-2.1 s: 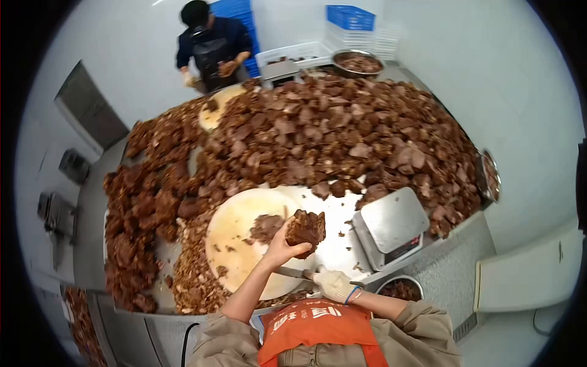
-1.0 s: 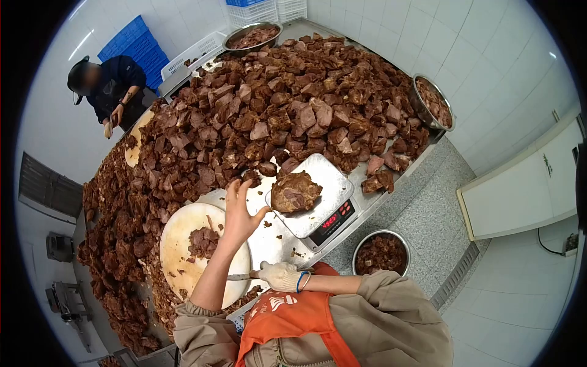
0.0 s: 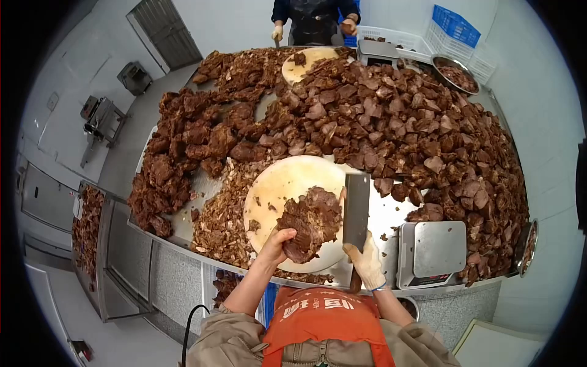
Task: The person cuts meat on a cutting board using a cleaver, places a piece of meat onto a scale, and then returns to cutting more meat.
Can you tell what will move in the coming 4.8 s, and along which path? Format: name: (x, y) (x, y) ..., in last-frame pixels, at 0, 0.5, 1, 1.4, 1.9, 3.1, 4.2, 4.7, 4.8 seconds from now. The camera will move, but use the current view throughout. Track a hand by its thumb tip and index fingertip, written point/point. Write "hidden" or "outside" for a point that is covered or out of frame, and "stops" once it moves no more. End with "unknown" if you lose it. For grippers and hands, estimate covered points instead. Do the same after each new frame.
large chunk of brown cooked meat: (310, 223) (264, 233) (272, 237) (279, 240) (269, 230) (260, 234) (264, 233) (274, 235) (272, 233)
steel cleaver: (356, 209) (280, 189) (285, 195) (284, 194) (286, 204) (292, 214) (307, 224) (299, 226) (291, 230)
left hand: (289, 234)/(298, 229) (254, 218)/(271, 218) (269, 242)/(267, 223) (272, 246)/(275, 233) (271, 249)/(257, 219) (221, 230)/(218, 220) (270, 249)/(262, 238) (268, 232)/(266, 232) (272, 237)/(255, 228)
right hand: (347, 246)/(355, 232) (268, 226)/(278, 205) (275, 230)/(292, 206) (281, 236)/(297, 204) (288, 236)/(297, 210) (305, 238)/(305, 239) (316, 248)/(317, 244) (312, 249)/(312, 242) (305, 253)/(305, 245)

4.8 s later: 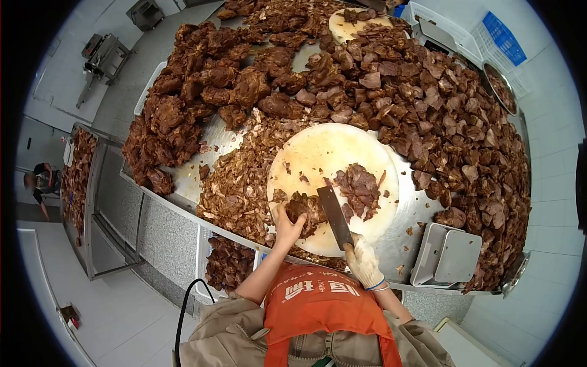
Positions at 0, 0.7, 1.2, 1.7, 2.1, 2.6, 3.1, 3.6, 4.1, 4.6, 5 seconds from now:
large chunk of brown cooked meat: (305, 212) (307, 218) (307, 222) (311, 233) (305, 226) (309, 219) (319, 224) (314, 224) (303, 224) (305, 220) (308, 218)
steel cleaver: (335, 217) (346, 217) (337, 223) (341, 217) (327, 224) (352, 221) (358, 225) (339, 228) (328, 228) (314, 225) (311, 224)
left hand: (303, 215)/(282, 200) (304, 223)/(287, 214) (299, 224)/(290, 207) (306, 240)/(304, 222) (301, 223)/(294, 214) (304, 237)/(298, 234) (321, 225)/(311, 203) (315, 224)/(300, 212) (303, 219)/(294, 212) (293, 212)/(281, 208) (292, 210)/(282, 206)
right hand: (347, 246)/(348, 237) (356, 247)/(357, 236) (351, 251)/(352, 242) (353, 247)/(353, 238) (344, 256)/(344, 248) (360, 251)/(360, 244) (365, 255)/(365, 246) (351, 257)/(355, 253) (344, 257)/(348, 253) (339, 260)/(340, 252) (341, 257)/(341, 250)

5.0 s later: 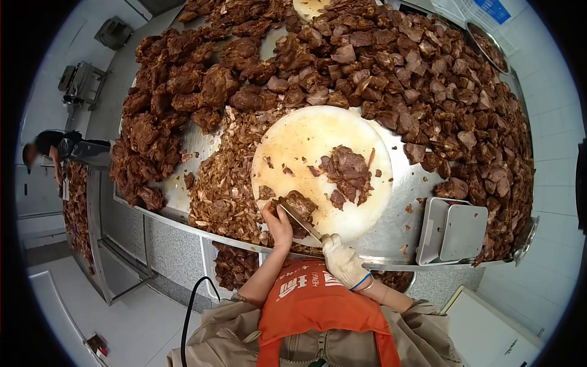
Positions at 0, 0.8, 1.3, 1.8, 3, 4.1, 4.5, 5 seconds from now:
steel cleaver: (299, 219) (337, 211) (339, 213) (323, 219) (331, 216) (334, 213) hidden hidden
left hand: (279, 205)/(270, 202) (298, 214)/(274, 201) (301, 214)/(289, 198) (301, 213)/(285, 196) (291, 217)/(287, 199) (295, 218)/(286, 199) (414, 225)/(429, 211) (400, 221)/(418, 205)
right hand: (335, 250)/(334, 242) (352, 241)/(354, 234) (354, 243)/(356, 235) (343, 243)/(345, 242) (346, 247)/(353, 249) (348, 244)/(350, 242) (375, 253)/(375, 249) (364, 249)/(364, 246)

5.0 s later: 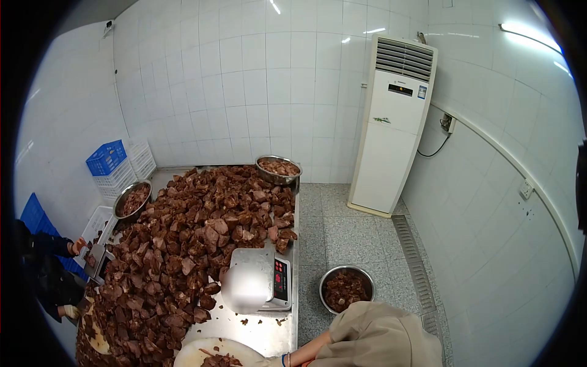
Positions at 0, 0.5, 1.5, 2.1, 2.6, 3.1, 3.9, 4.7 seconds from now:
left hand: (243, 338)/(229, 325) (242, 343)/(227, 329) (251, 362)/(233, 347) outside/(239, 353) outside outside outside outside

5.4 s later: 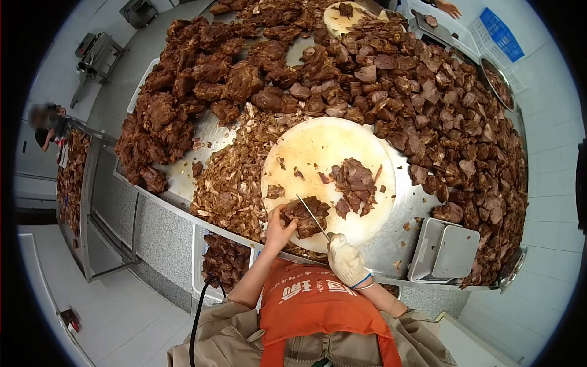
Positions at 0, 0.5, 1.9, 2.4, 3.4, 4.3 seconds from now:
steel cleaver: (312, 216) (318, 218) (335, 215) (323, 224) (322, 219) (333, 213)
left hand: (296, 220)/(283, 206) (298, 223)/(286, 206) (304, 225)/(289, 204) (311, 227)/(289, 212) (309, 225)/(291, 207) (304, 224)/(296, 206)
right hand: (339, 246)/(337, 239) (336, 251)/(337, 243) (347, 247)/(351, 244) (338, 254)/(342, 250) (338, 247)/(344, 242) (348, 241)/(352, 237)

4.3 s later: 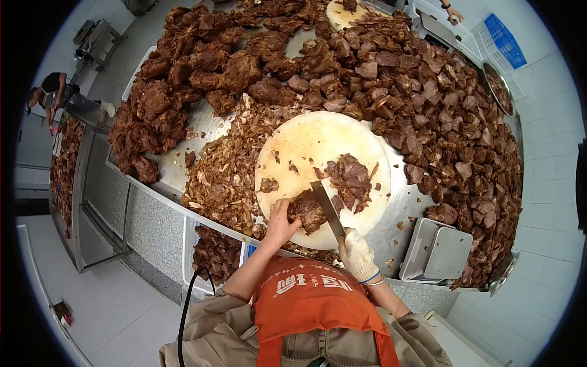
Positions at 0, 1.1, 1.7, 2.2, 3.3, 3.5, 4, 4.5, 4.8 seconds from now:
large chunk of brown cooked meat: (307, 211) (312, 210) (308, 215) (297, 196) (302, 197) stops
steel cleaver: (327, 209) (341, 212) (336, 220) (310, 202) (317, 204) (318, 205) (316, 200) (310, 190) (307, 188)
left hand: (297, 219)/(290, 201) (304, 218)/(302, 185) (306, 208)/(308, 210) (290, 200)/(273, 183) (294, 196)/(286, 177) stops
right hand: (342, 239)/(345, 235) (352, 241)/(354, 235) (348, 249)/(351, 246) (332, 237)/(332, 231) (333, 235)/(338, 228) (338, 244)/(341, 232) (334, 237)/(340, 224) (331, 227)/(333, 221) (331, 223)/(331, 222)

